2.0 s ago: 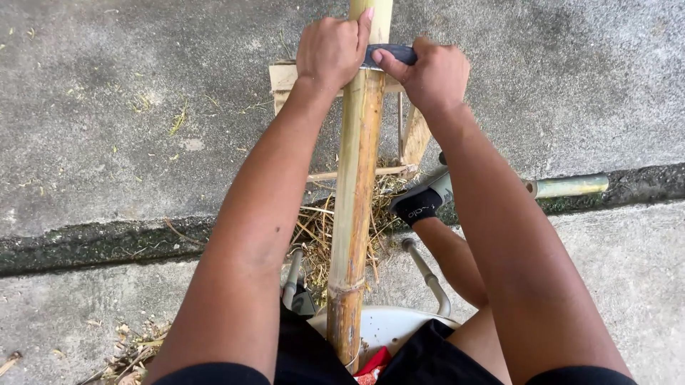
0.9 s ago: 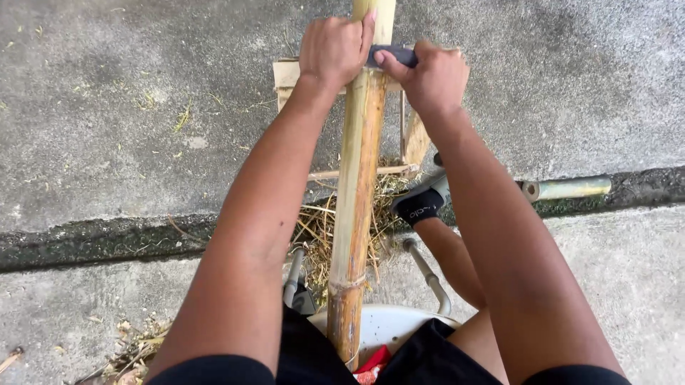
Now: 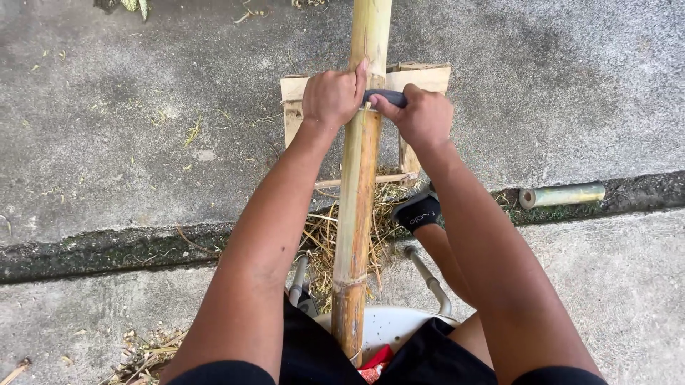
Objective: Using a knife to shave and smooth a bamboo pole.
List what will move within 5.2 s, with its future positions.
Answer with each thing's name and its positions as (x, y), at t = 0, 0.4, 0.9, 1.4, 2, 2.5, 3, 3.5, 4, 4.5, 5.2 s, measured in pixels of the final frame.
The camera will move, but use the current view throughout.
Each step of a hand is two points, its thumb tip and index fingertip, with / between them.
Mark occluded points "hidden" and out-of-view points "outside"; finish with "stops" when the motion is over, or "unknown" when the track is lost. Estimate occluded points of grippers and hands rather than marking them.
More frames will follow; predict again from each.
dark curved knife: (386, 98) (383, 119) (381, 146) (380, 193) (376, 247) (372, 267) (391, 193) (397, 68) (394, 67) (392, 64) (388, 97)
left hand: (364, 64)/(353, 97) (358, 89)/(350, 116) (357, 118)/(348, 147) (359, 168)/(349, 188) (354, 223)/(343, 242) (350, 246)/(342, 258) (369, 157)/(350, 181) (376, 35)/(352, 66) (371, 33)/(354, 77) (367, 29)/(353, 77) (359, 69)/(352, 108)
right hand: (370, 103)/(408, 109) (366, 123)/(401, 129) (364, 152)/(398, 157) (365, 199)/(397, 202) (360, 251)/(391, 252) (358, 270)/(390, 272) (373, 200)/(403, 203) (384, 75)/(415, 86) (377, 75)/(413, 79) (374, 72)/(411, 78) (371, 104)/(410, 112)

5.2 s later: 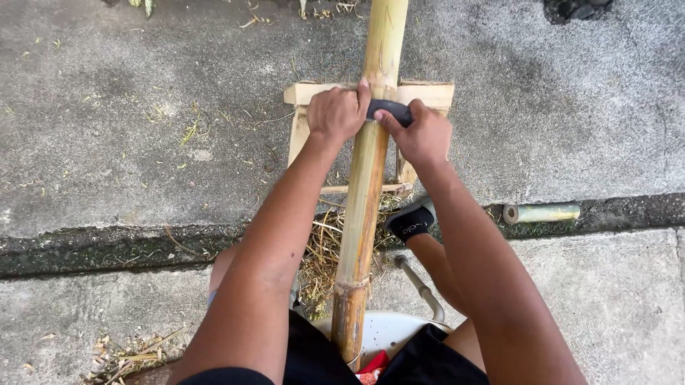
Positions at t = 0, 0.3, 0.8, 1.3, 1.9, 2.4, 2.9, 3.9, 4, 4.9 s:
dark curved knife: (391, 110) (386, 129) (378, 170) (373, 235) (368, 219) (373, 213) (360, 268) (414, 82) stops
left hand: (365, 82)/(355, 118) (361, 100)/(350, 134) (353, 143)/(343, 176) (350, 212)/(337, 238) (344, 192)/(335, 216) (354, 189)/(338, 215) (337, 246)/(326, 267) (400, 28)/(378, 58) (399, 24)/(380, 55) (389, 32)/(374, 62)
right hand: (375, 116)/(411, 126) (376, 129)/(405, 143) (369, 170)/(395, 181) (364, 237)/(388, 246) (359, 220)/(386, 227) (364, 216)/(389, 224) (351, 268)/(378, 274) (416, 82)/(428, 109) stops

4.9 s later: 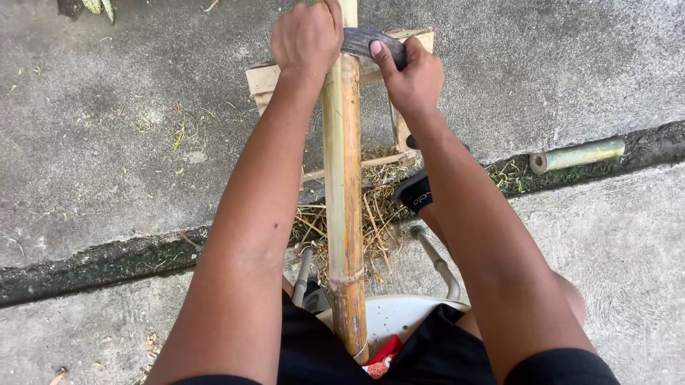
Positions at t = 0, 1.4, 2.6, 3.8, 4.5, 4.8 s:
dark curved knife: (376, 45) (373, 48) (371, 47) (377, 41) (375, 76) (374, 88)
left hand: outside/(326, 35) outside/(322, 25) outside/(321, 31) outside/(326, 18) (335, 27)/(330, 66) (332, 44)/(328, 82)
right hand: (371, 47)/(399, 72) (370, 49)/(395, 78) (367, 44)/(397, 70) (374, 42)/(405, 70) (371, 75)/(397, 95) (369, 88)/(399, 110)

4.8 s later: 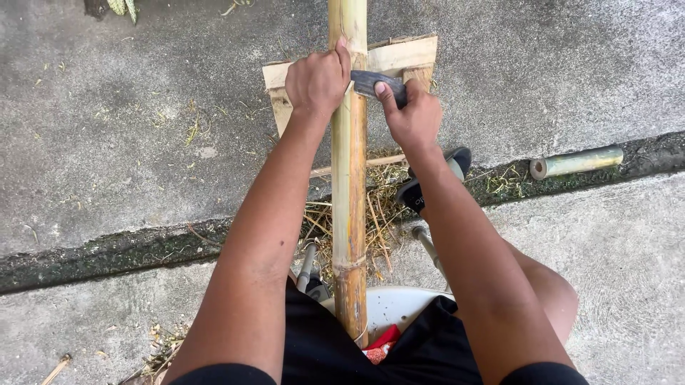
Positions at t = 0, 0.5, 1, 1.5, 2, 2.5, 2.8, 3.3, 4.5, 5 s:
dark curved knife: (380, 86) (376, 123) (373, 155) (373, 199) (370, 247) (372, 226) (374, 150) (370, 111) (377, 193) (375, 256)
left hand: (342, 43)/(337, 79) (337, 85)/(334, 121) (336, 120)/(332, 152) (338, 169)/(333, 190) (336, 217)/(331, 229) (337, 188)/(328, 206) (345, 103)/(329, 98) (362, 52)/(339, 13) (361, 146)/(344, 109) (356, 209)/(336, 176)
right hand: (375, 85)/(403, 107) (371, 124)/(394, 143) (370, 157)/(395, 173) (370, 201)/(395, 214) (368, 247)/(391, 255) (371, 231)/(393, 238) (372, 157)/(395, 163) (365, 112)/(392, 125) (372, 197)/(396, 201) (370, 259)/(393, 259)

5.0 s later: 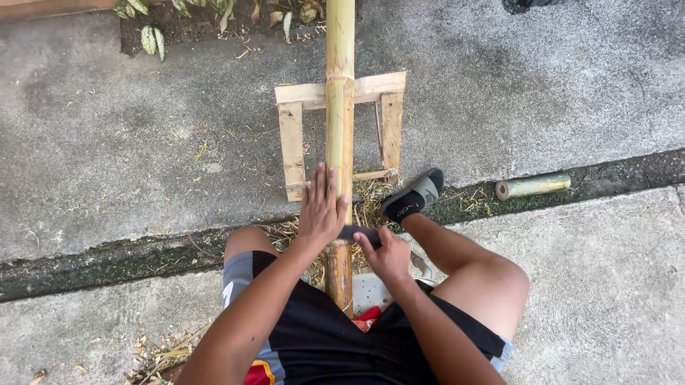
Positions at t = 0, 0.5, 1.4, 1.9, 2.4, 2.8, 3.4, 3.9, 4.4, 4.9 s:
dark curved knife: (361, 234) (361, 154) (361, 217) (356, 161) (356, 188) (357, 196) (357, 188) (357, 196) (357, 191) (356, 187)
left hand: (345, 193)/(329, 164) (345, 108)/(331, 82) (339, 178)/(324, 153) (339, 121)/(325, 97) (338, 149)/(325, 126) (339, 157)/(326, 132) (337, 150)/(324, 127) (338, 154)/(324, 132) (340, 149)/(323, 128) (337, 146)/(321, 123)
right hand: (356, 235)/(376, 239) (358, 155)/(378, 166) (357, 221)/(378, 228) (352, 161)/(374, 167) (351, 189)/(374, 196) (352, 196)/(374, 201) (351, 189)/(372, 191) stops

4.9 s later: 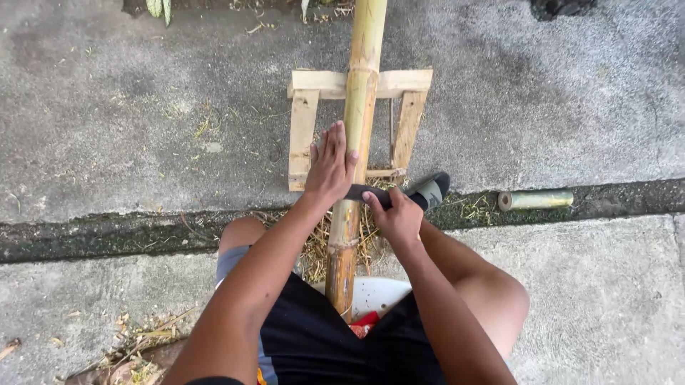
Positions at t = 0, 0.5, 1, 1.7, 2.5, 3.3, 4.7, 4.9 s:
dark curved knife: (369, 195) (366, 202) (372, 189) (374, 207) (372, 203) (372, 208) (368, 232) (372, 213)
left hand: (355, 151)/(340, 122) (352, 161)/(336, 134) (358, 146)/(341, 120) (361, 157)/(342, 131) (358, 158)/(339, 133) (356, 163)/(335, 139) (351, 186)/(330, 164) (355, 176)/(331, 152)
right hand: (365, 196)/(388, 205) (362, 206)/(386, 216) (370, 189)/(391, 198) (368, 204)/(389, 211) (366, 205)/(388, 209) (366, 210)/(389, 218) (367, 227)/(388, 233) (369, 217)/(389, 224)

